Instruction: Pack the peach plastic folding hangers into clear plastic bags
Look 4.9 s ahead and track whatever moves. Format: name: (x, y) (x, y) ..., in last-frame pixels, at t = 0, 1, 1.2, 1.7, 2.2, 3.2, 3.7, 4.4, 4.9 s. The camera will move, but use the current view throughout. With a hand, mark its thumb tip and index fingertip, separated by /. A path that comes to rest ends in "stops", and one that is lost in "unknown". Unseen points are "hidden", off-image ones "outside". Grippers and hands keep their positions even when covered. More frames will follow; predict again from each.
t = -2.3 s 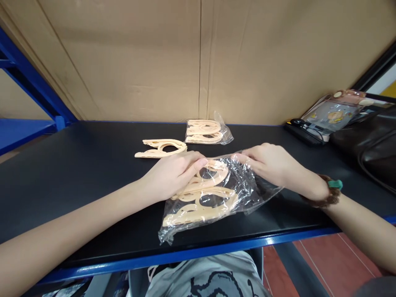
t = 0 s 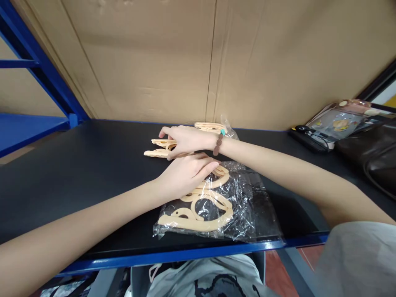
peach plastic folding hanger: (166, 147) (202, 130) (258, 155) (264, 183) (258, 187) (247, 186) (242, 194) (228, 206) (202, 206)
right hand: (170, 155)/(161, 139) (202, 144)/(196, 110) (260, 170)/(249, 140) (266, 192)/(252, 174) (261, 198)/(244, 172) (255, 205)/(242, 175) (250, 214)/(239, 186) (262, 219)/(231, 178) (235, 214)/(220, 176)

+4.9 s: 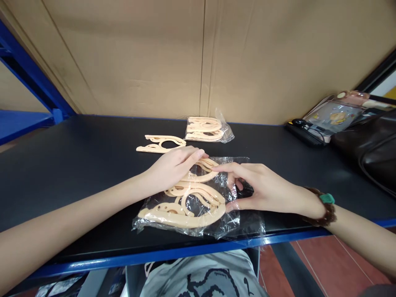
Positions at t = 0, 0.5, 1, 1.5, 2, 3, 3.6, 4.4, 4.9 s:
peach plastic folding hanger: (161, 144) (161, 144) (161, 144) (160, 143) (165, 129) (228, 163) (284, 192) (253, 181) (213, 182)
left hand: (204, 150)/(209, 159) (207, 151)/(208, 159) (161, 145)/(165, 126) (160, 151)/(162, 131) (165, 138)/(165, 119) (221, 187)/(228, 137) (201, 155)/(204, 153) (196, 141)/(200, 152) (194, 139)/(199, 152)
right hand: (226, 212)/(211, 172) (219, 211)/(211, 170) (242, 163)/(231, 143) (240, 162)/(231, 146) (239, 163)/(231, 148) (232, 196)/(228, 139) (298, 203)/(262, 162) (267, 194)/(245, 165) (233, 205)/(221, 164)

